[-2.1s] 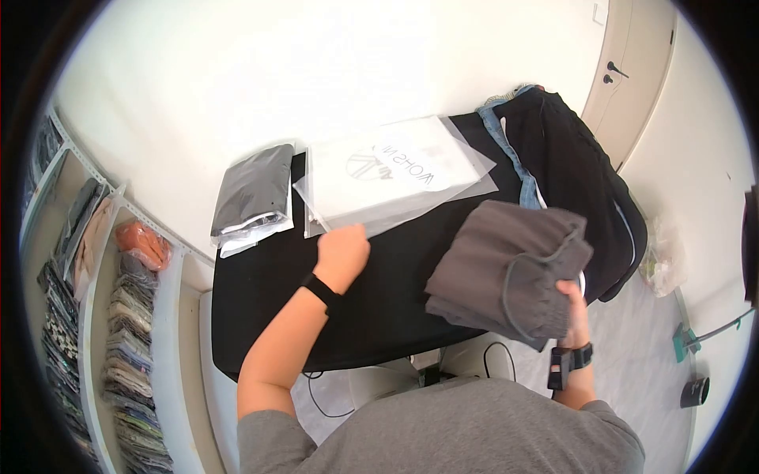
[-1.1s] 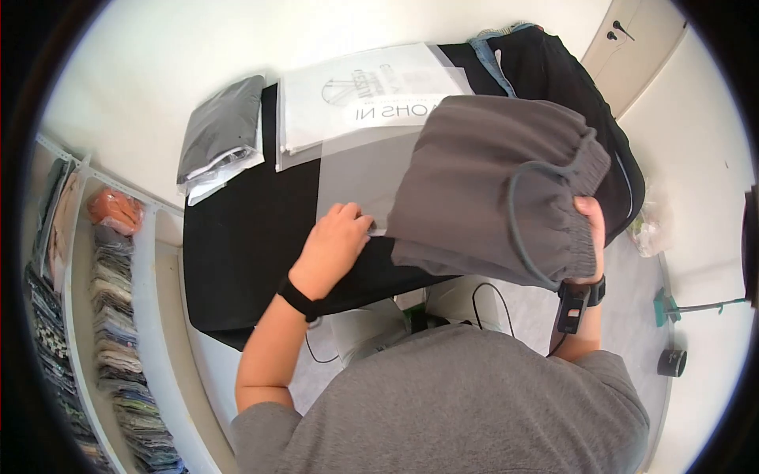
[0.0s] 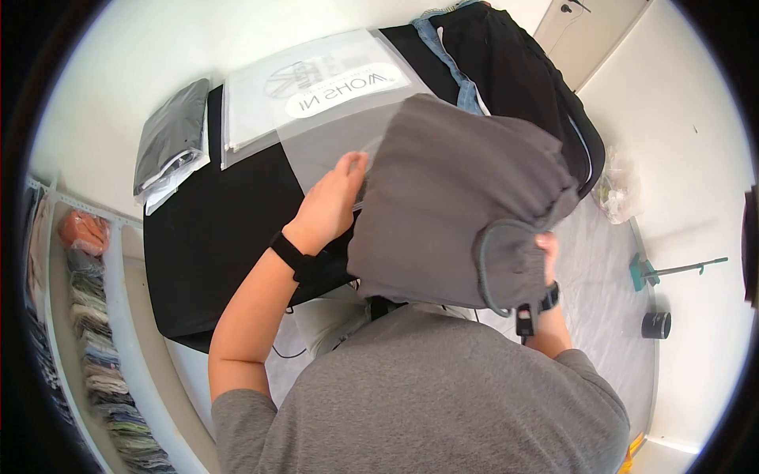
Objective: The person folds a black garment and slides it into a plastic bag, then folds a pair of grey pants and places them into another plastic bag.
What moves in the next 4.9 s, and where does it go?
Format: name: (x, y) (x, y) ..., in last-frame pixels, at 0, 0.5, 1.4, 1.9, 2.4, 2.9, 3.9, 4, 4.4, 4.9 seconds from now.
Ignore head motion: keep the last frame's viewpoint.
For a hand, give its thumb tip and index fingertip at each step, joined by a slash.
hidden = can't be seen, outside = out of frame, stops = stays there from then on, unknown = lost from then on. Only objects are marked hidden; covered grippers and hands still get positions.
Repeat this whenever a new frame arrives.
folded grey drawstring pants: (460, 201) (440, 206) (419, 177) (391, 169) (375, 167) (360, 167) (343, 139) (342, 137) (336, 138) (340, 130)
translucent plastic zip bag: (350, 130) (360, 121) (355, 129) (317, 129) (322, 134) (317, 145) (308, 142) (310, 140) (342, 144) (357, 148)
left hand: (345, 195)/(366, 160) (345, 190)/(371, 147) (348, 188)/(369, 142) (328, 183)/(347, 141) (319, 207)/(334, 164) (316, 219)/(308, 209) (318, 222)/(315, 217) (323, 221)/(319, 216) (322, 218)/(319, 214) (348, 252)/(346, 251)
right hand: (535, 234)/(506, 218) (503, 217)/(471, 208) (454, 191)/(427, 182) (430, 198)/(405, 189) (421, 221)/(410, 227) (412, 147)/(423, 157) (390, 123)/(380, 120) (391, 119)/(381, 114) (371, 146)/(364, 134) (371, 174)/(363, 151)

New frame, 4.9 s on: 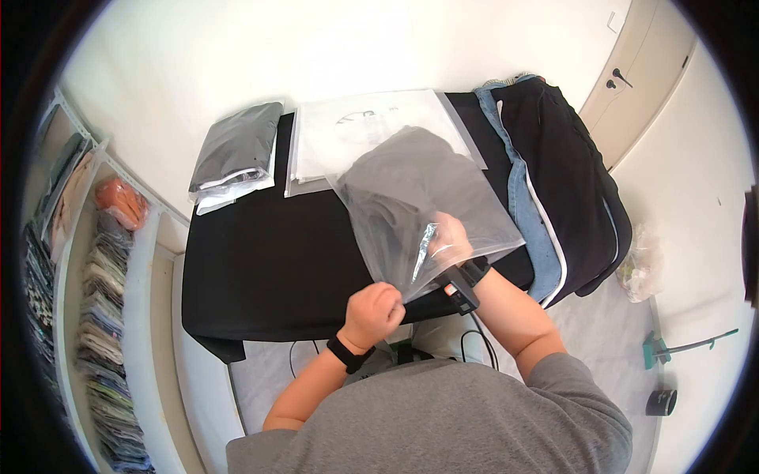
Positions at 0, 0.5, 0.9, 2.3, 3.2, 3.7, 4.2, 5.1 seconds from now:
folded grey drawstring pants: (406, 190) (400, 171) (396, 165) (387, 177) (382, 185) (395, 221) (390, 224) (381, 220)
translucent plastic zip bag: (421, 211) (419, 199) (415, 194) (397, 215) (397, 230) (398, 257) (399, 261) (387, 231)
left hand: (395, 300)/(395, 300) (378, 293)/(379, 294) (379, 293)/(378, 294) (317, 284)/(318, 284) (329, 275)/(346, 234) (314, 305)/(330, 277) (308, 295)/(316, 293) (308, 250)/(319, 280)
right hand: (424, 234)/(420, 212) (399, 187)/(396, 192) (394, 171)/(384, 182) (473, 291)/(461, 282) (484, 242)/(465, 200) (480, 282)/(466, 256) (482, 280)/(472, 271) (412, 268)/(410, 236)

